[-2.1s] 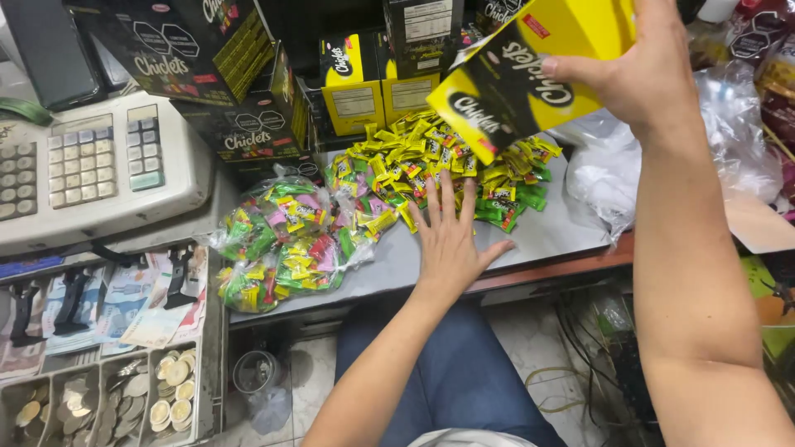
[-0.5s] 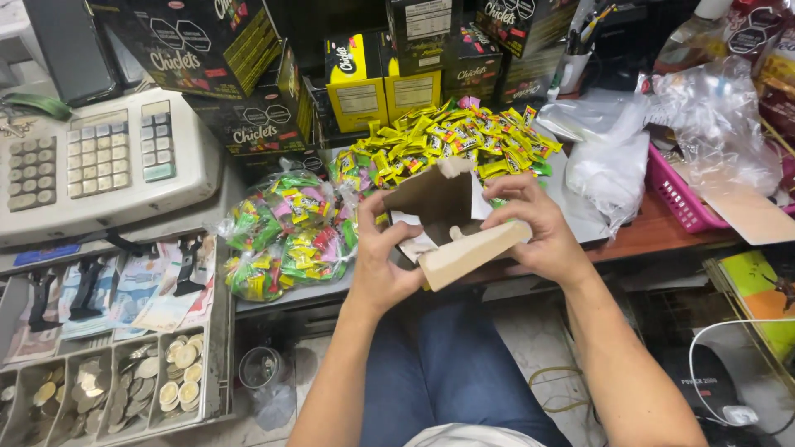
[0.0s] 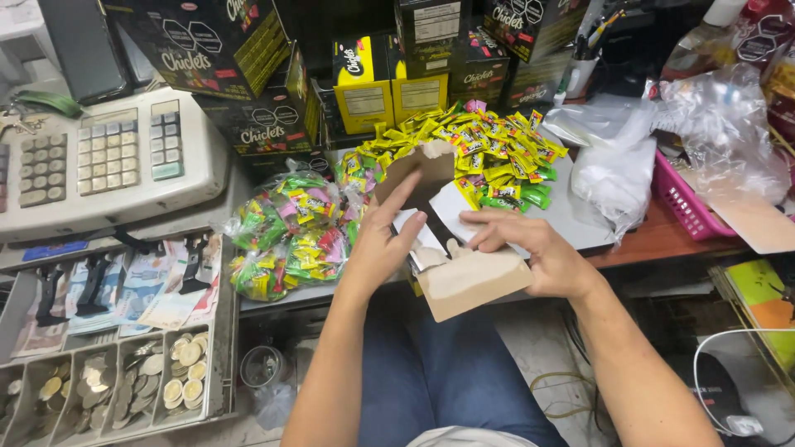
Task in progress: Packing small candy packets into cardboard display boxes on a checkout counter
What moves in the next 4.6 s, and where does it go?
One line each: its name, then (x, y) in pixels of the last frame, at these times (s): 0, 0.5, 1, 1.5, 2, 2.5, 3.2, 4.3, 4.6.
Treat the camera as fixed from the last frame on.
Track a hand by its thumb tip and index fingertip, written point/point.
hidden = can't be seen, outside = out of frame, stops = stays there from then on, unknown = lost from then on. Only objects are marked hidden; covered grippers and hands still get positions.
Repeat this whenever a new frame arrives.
yellow and black Chiclets box: (445, 230) (422, 229) (428, 241) (437, 247) (435, 248) (469, 209) (446, 181) (444, 195) (449, 178)
open black Chiclets box: (534, 25) (534, 25) (534, 25) (534, 25) (534, 25) (534, 25) (534, 25) (464, 268) (472, 260)
left hand: (424, 217)/(422, 174) (387, 205)/(399, 188) (413, 226)/(365, 185) (408, 216)/(411, 203) (401, 218)/(403, 208) (405, 175)/(405, 169) (442, 211)/(400, 157) (431, 205)/(403, 116) (447, 194)/(420, 100)
right hand: (478, 275)/(481, 256) (429, 272)/(427, 241) (440, 277)/(440, 268) (436, 222)/(434, 191) (440, 214)/(444, 192) (499, 251)/(521, 133) (533, 35)/outside (490, 279)/(488, 191) (490, 275)/(491, 198)

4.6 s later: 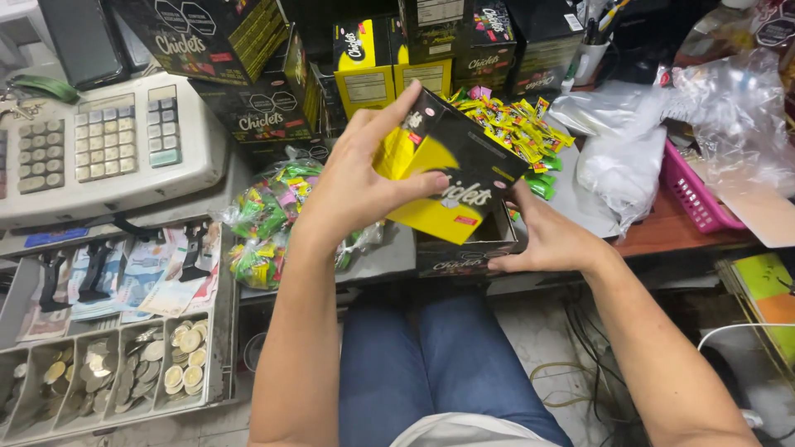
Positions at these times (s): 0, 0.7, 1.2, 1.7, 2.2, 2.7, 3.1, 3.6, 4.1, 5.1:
yellow and black Chiclets box: (447, 168) (454, 175) (425, 166) (421, 163) (421, 154) (428, 152) (431, 151) (430, 163) (441, 163) outside
open black Chiclets box: (470, 251) (448, 255) (438, 246) (433, 243) (441, 243) (442, 244) (443, 237) (442, 225) (453, 218) (571, 36)
left hand: (445, 184)/(418, 86) (449, 227)/(472, 123) (423, 216)/(380, 138) (445, 226)/(361, 157) (463, 222)/(351, 150) (467, 226)/(370, 157) (468, 229)/(372, 159) (462, 244)/(363, 159) (467, 243)/(387, 157) (407, 130)/(382, 110)
right hand: (489, 267)/(491, 188) (510, 231)/(494, 182) (476, 214)/(489, 203) (463, 216)/(488, 207) (455, 213)/(487, 210) (470, 202)/(483, 207) (470, 195)/(503, 147) (478, 200)/(482, 208) (425, 176)/(413, 132) (553, 76)/(678, 1)

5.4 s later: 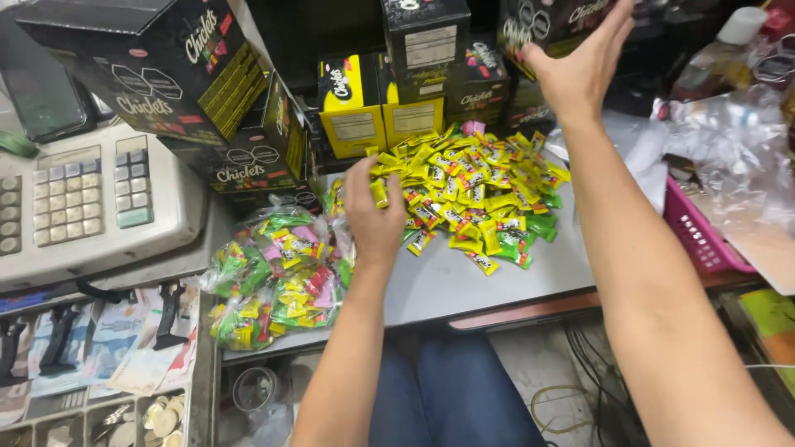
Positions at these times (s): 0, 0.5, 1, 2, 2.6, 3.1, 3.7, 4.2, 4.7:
open black Chiclets box: (553, 25) (546, 84) stops
black Chiclets box with flaps: (426, 47) (426, 47) (436, 71) (425, 273) (418, 275) (423, 291) (428, 283) (423, 285) (412, 280)
left hand: (396, 179)/(379, 157) (443, 217)/(429, 192) (428, 200)/(411, 179) (409, 304)/(366, 258) (369, 263)/(375, 250) (400, 295)/(405, 286) (418, 272)/(409, 267) (391, 246)/(387, 245) (377, 236)/(379, 240)
right hand: (529, 43)/(638, 2) (440, 80)/(487, 18) (422, 77)/(477, 22) (465, 309)/(473, 255) (454, 285)/(455, 262) (455, 258)/(445, 263) (445, 255)/(431, 248) (405, 221)/(407, 232) (406, 273)/(414, 201)

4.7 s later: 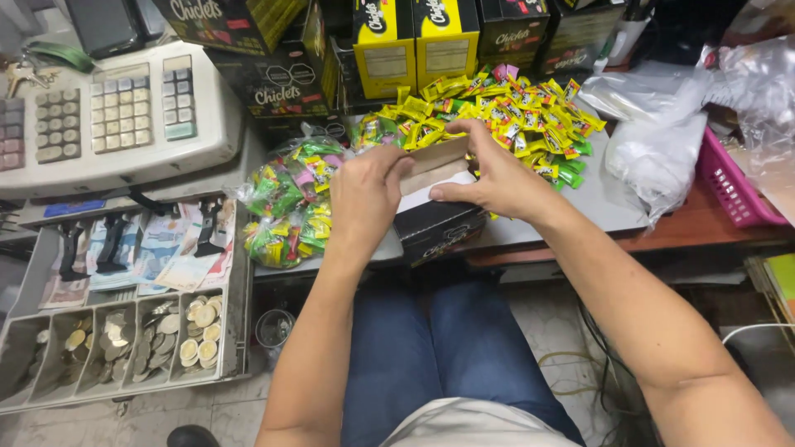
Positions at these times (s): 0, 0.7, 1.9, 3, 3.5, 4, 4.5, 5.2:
black Chiclets box with flaps: (437, 205) (443, 209) (424, 213) (440, 225) (439, 225) (444, 182) (437, 181) (450, 173)
left hand: (408, 159)/(409, 164) (409, 155)/(410, 149) (417, 188)/(391, 177) (449, 212)/(428, 192) (456, 225)/(419, 153) (473, 220)/(408, 151) (478, 215)/(401, 153) (470, 213)/(396, 148)
right hand: (433, 195)/(446, 128) (431, 185)/(433, 159) (442, 201)/(437, 183) (470, 191)/(449, 184) (457, 187)/(434, 182) (462, 158)/(469, 153) (411, 173)/(452, 163) (481, 181)/(502, 194)

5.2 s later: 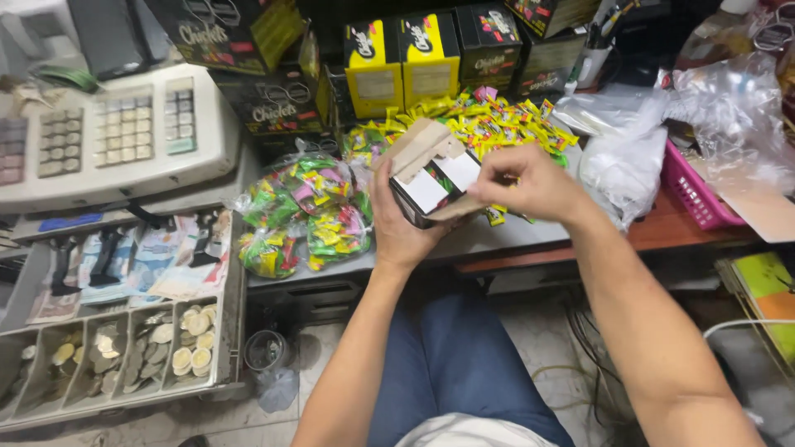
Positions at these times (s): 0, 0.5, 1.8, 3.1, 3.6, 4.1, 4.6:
black Chiclets box with flaps: (437, 180) (449, 184) (442, 203) (541, 126) (475, 92) (509, 91) (550, 71)
left hand: (458, 218)/(386, 159) (461, 219)/(427, 199) (405, 177)/(385, 171) (439, 97)/(449, 95) (515, 218)/(448, 147) (516, 222)/(473, 151) (529, 242)/(522, 176)
right hand: (466, 186)/(485, 198) (443, 172)/(456, 150) (492, 178)/(506, 198) (532, 194)/(575, 159) (483, 99)/(529, 37) (507, 82)/(530, 49) (546, 58)/(561, 63)

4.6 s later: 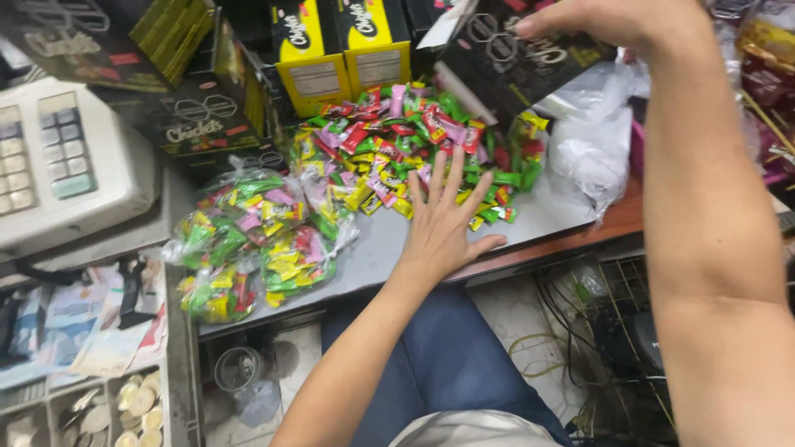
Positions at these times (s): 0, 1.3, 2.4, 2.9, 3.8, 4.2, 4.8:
black Chiclets box with flaps: (515, 52) (423, 106) (422, 5) stops
pile of small candy packets: (416, 151) (416, 151) (433, 152) (440, 154) (437, 138) (428, 132) (429, 138)
left hand: (505, 241)/(493, 172) (412, 163)/(354, 114) (412, 147)/(435, 110) (445, 198)/(413, 115) (475, 207)/(447, 139) (404, 142)/(418, 118) (394, 140)/(389, 83)
right hand: (511, 38)/(526, 42) (483, 172)/(471, 122) (460, 167)/(461, 99) (466, 150)/(473, 60) (479, 218)/(475, 122) (471, 113)/(454, 82) (427, 126)/(427, 75)

